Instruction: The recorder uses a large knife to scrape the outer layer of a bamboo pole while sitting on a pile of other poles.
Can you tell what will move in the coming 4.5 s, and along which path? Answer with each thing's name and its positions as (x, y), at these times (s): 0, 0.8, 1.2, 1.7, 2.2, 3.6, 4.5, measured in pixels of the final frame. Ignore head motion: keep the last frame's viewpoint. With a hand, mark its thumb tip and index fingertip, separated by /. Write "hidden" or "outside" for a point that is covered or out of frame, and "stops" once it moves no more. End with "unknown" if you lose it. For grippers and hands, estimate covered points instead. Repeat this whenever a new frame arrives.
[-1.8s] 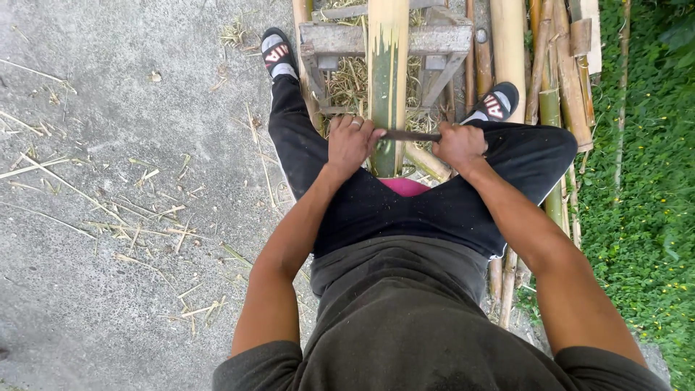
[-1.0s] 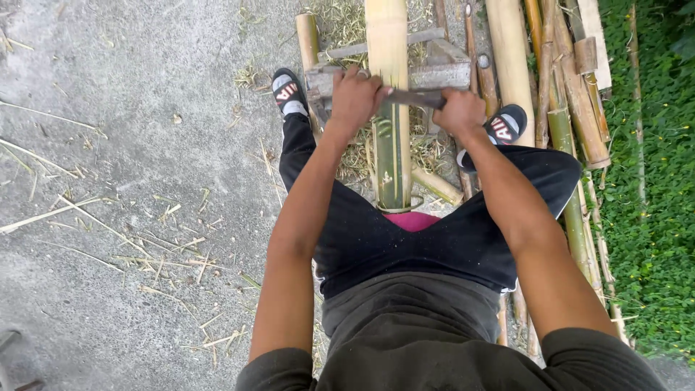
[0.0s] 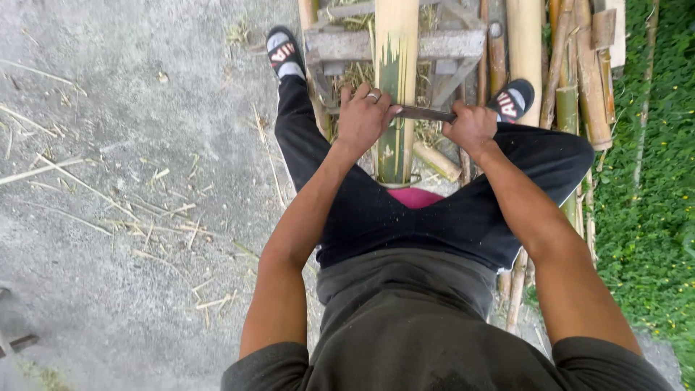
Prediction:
large knife: (421, 113) (420, 95) (429, 22) (415, 86) (417, 134) (419, 24) (410, 133)
left hand: (400, 108)/(385, 104) (393, 89)/(382, 87) (404, 3)/outside (392, 83)/(374, 82) (392, 132)/(376, 129) (396, 12)/outside (387, 132)/(379, 126)
right hand: (448, 119)/(455, 112) (451, 106)/(453, 101) (456, 43)/(461, 36) (447, 97)/(454, 88) (445, 142)/(455, 134) (440, 50)/(449, 41) (434, 139)/(440, 134)

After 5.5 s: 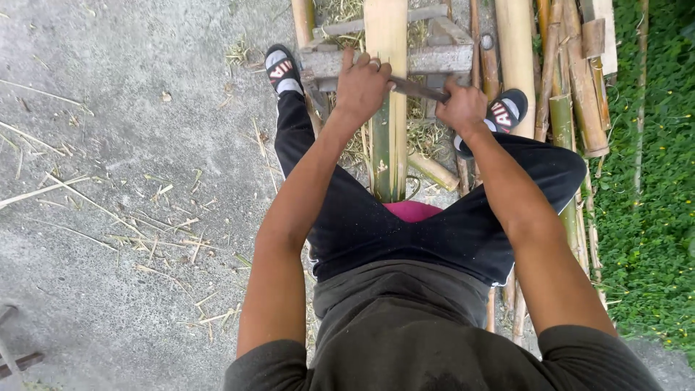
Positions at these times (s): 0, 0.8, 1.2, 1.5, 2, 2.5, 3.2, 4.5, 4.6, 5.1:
large knife: (416, 89) (412, 128) (414, 157) (412, 175) (413, 132) (414, 194) (418, 122) (412, 11) (412, 14) (410, 81)
left hand: (392, 85)/(382, 75) (390, 135)/(378, 128) (389, 162)/(378, 156) (387, 183)/(376, 178) (389, 136)/(376, 129) (391, 205)/(380, 199) (394, 125)/(383, 121) (385, 9)/(370, 4) (386, 7)/(372, 1) (383, 84)/(370, 78)
right hand: (442, 101)/(447, 83) (443, 130)/(445, 122) (443, 157)/(447, 149) (439, 178)/(443, 171) (442, 137)/(444, 129) (441, 186)/(440, 179) (445, 129)/(446, 118) (450, 25)/(452, 11) (446, 29)/(450, 17) (444, 92)/(448, 80)

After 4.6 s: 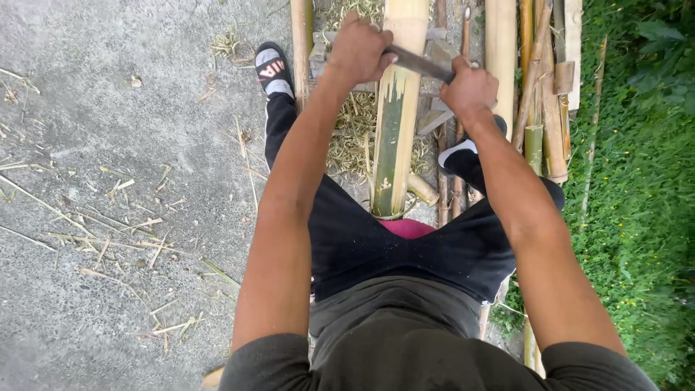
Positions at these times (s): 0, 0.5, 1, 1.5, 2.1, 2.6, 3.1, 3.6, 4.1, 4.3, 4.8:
large knife: (418, 64) (409, 131) (399, 211) (412, 95) (416, 78) (402, 191) (419, 95) (404, 207) (429, 64) (438, 29) (434, 45)
left hand: (394, 55)/(380, 46) (384, 133)/(370, 124) (372, 217)/(363, 212) (387, 94)/(374, 90) (393, 74)/(377, 63) (379, 197)/(368, 189) (392, 96)/(376, 87) (378, 208)/(369, 200) (404, 62)/(387, 54) (405, 26)/(390, 17) (403, 48)/(386, 45)
right hand: (448, 83)/(453, 72) (440, 143)/(445, 132) (431, 218)/(432, 209) (452, 114)/(454, 101) (448, 97)/(455, 82) (435, 194)/(439, 182) (460, 108)/(460, 93) (439, 205)/(440, 194) (470, 84)/(474, 67) (480, 49)/(487, 31) (483, 64)/(489, 62)

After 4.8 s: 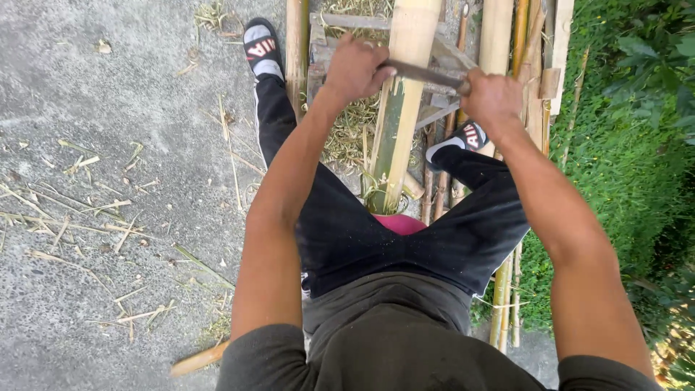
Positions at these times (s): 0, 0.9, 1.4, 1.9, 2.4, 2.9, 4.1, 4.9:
large knife: (424, 74) (422, 94) (432, 49) (425, 39) (410, 112) (399, 170) (411, 110) (400, 162)
left hand: (395, 74)/(379, 69) (395, 89)/(381, 85) (407, 38)/(392, 29) (392, 30)/(384, 27) (381, 110)/(373, 105) (369, 171)/(361, 164) (381, 104)/(372, 98) (371, 163)/(363, 158)
right hand: (466, 95)/(471, 93) (467, 108)/(472, 105) (474, 74)/(478, 65) (469, 60)/(475, 54) (457, 129)/(460, 121) (441, 185)/(446, 181) (450, 138)/(459, 125) (441, 171)/(445, 165)

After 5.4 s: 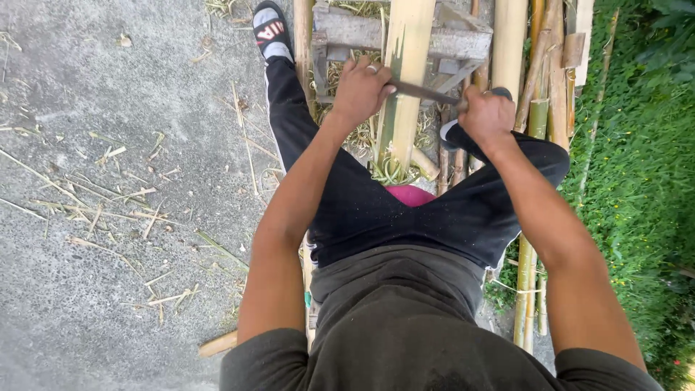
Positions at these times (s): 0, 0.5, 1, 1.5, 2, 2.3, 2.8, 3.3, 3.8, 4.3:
large knife: (424, 93) (414, 167) (515, 74) (499, 72) (493, 73) (488, 75) (481, 68) (452, 53) (410, 48) outside
thick, partly peeled bamboo pole: (404, 87) (404, 87) (390, 53) (387, 45) (387, 50) (396, 42) (399, 34) (396, 21) (401, 26) (401, 26)
left hand: (395, 85)/(385, 78) (381, 168)/(374, 161) (393, 105)/(363, 79) (395, 88)/(365, 77) (395, 103)/(383, 84) (406, 97)/(367, 75) (407, 96)/(374, 58) (405, 73)/(365, 46) (369, 40)/(363, 4) outside
right hand: (467, 103)/(470, 97) (453, 176)/(454, 164) (532, 126)/(542, 124) (522, 117)/(530, 119) (519, 115)/(526, 116) (512, 117)/(522, 117) (515, 106)/(525, 105) (482, 89)/(496, 85) (434, 80)/(447, 68) (456, 9)/outside

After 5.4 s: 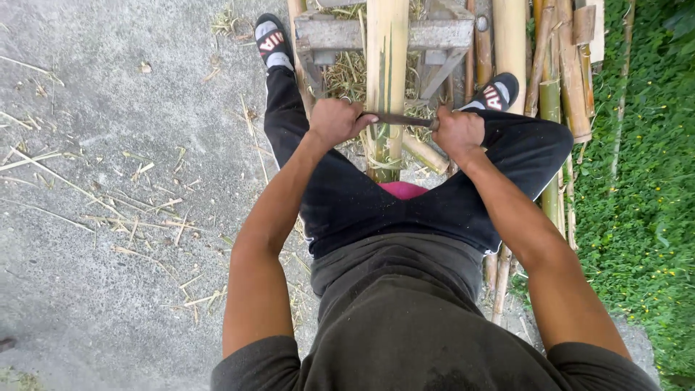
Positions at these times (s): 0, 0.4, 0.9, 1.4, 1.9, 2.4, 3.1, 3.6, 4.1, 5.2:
large knife: (400, 119) (401, 167) (417, 46) (414, 24) (412, 48) (407, 97) (404, 108) (412, 11) (408, 45) (401, 135)
left hand: (376, 120)/(352, 119) (371, 173)/(357, 171) (391, 47)/(363, 50) (389, 23)/(361, 21) (386, 43)/(361, 42) (378, 97)/(354, 99) (380, 114)/(358, 114) (391, 7)/(364, 5) (387, 38)/(359, 35) (378, 137)/(357, 138)
right hand: (438, 129)/(443, 120) (438, 171)/(437, 164) (458, 63)/(459, 50) (460, 39)/(464, 30) (457, 60)/(459, 51) (449, 104)/(452, 96) (443, 115)/(447, 108) (454, 22)/(458, 15) (445, 57)/(451, 47) (438, 132)/(438, 129)

